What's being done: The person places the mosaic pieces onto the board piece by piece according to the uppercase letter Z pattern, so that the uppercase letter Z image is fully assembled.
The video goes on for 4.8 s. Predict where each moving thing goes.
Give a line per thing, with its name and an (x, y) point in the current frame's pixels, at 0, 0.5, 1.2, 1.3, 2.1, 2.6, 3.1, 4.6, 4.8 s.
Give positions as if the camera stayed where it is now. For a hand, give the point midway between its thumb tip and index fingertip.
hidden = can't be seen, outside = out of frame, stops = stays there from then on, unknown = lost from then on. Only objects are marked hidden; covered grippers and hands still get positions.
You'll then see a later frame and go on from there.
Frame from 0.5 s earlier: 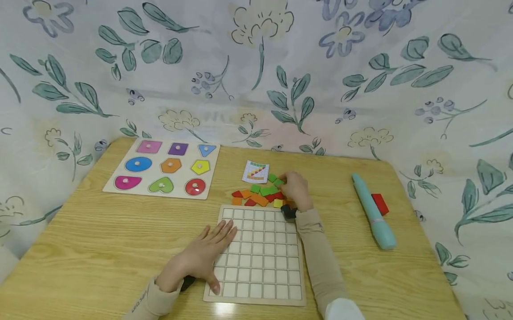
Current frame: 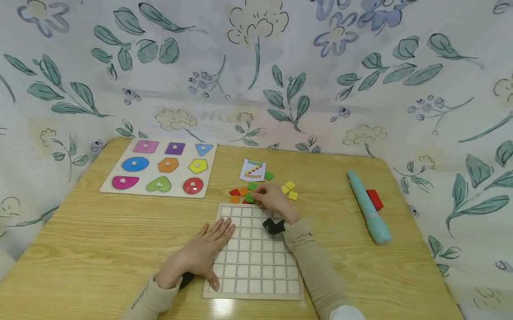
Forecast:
green square tile: (250, 198) (236, 212) stops
green square tile: (268, 188) (268, 188) (268, 189) (268, 189) (255, 208) (245, 214) stops
green square tile: (261, 189) (261, 189) (261, 189) (261, 189) (261, 189) (261, 189) (261, 189) (256, 212) (257, 212)
right hand: (248, 195) (232, 207) (261, 187) (261, 187) (247, 200) (235, 208) (239, 204) (251, 209) (250, 207)

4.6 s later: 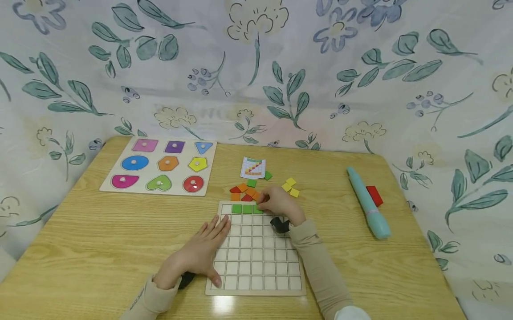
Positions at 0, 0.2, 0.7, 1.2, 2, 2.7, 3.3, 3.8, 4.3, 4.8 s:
green square tile: (252, 183) (252, 183) (258, 183) (264, 187) (268, 205) (269, 211) stops
green square tile: (268, 176) (268, 176) (268, 176) (268, 176) (268, 176) (268, 176) (268, 174) (270, 177) (282, 199) (278, 209)
right hand: (252, 206) (251, 205) (254, 189) (260, 188) (264, 202) (265, 191) (262, 175) (267, 178) (278, 197) (274, 207)

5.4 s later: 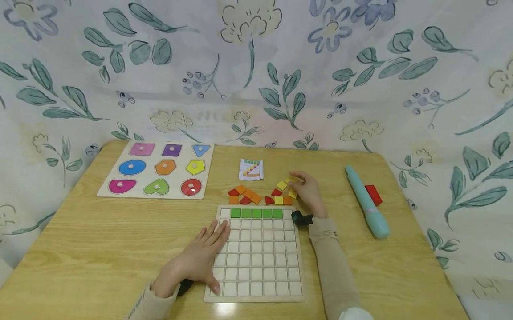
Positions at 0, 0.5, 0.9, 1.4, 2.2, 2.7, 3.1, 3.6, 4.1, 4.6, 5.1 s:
yellow square tile: (290, 182) (291, 183) (293, 184) (272, 215) (269, 224) stops
yellow square tile: (293, 194) (293, 194) (293, 194) (293, 194) (293, 194) (293, 195) (296, 193) (266, 225) (259, 235) stops
right hand: (284, 179) (283, 182) (286, 184) (268, 212) (276, 197) (288, 194) (291, 195) (263, 222) (252, 232) (255, 214) (277, 185)

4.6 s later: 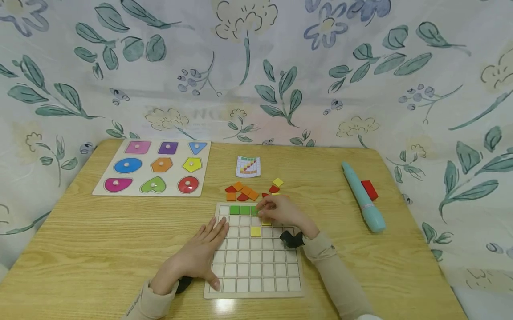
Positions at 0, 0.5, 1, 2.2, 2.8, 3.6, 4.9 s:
yellow square tile: (277, 182) (277, 184) (287, 191) (281, 191) (249, 226) (244, 243) (245, 242)
right hand: (252, 211) (274, 183) (281, 187) (275, 187) (243, 219) (238, 229) (267, 197)

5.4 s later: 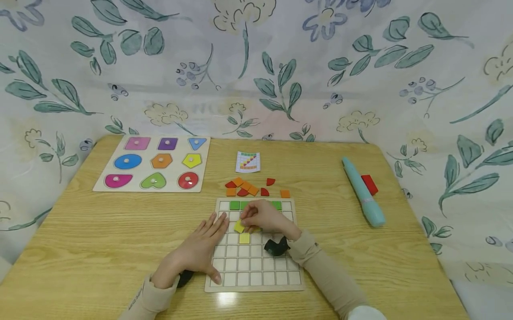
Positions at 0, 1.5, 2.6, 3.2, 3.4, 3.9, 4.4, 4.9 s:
yellow square tile: (240, 227) (230, 251) stops
orange square tile: (285, 194) (285, 193) (247, 234) (229, 265) stops
right hand: (237, 222) (278, 187) (244, 228) (226, 264) (225, 258) (246, 185) (248, 193) (249, 197)

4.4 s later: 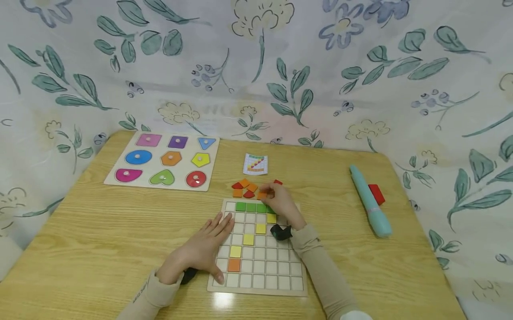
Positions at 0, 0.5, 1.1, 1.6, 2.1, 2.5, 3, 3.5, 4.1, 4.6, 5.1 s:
orange square tile: (262, 195) (261, 198) (252, 250) (249, 264) stops
orange square tile: (237, 193) (237, 193) (237, 193) (237, 193) (237, 193) (237, 193) (237, 193) (237, 193) (237, 191) (240, 192) (248, 202)
right hand: (256, 195) (256, 199) (247, 247) (244, 258) (240, 264) (238, 263) (239, 266) (239, 203) (230, 189) (231, 192) (244, 198)

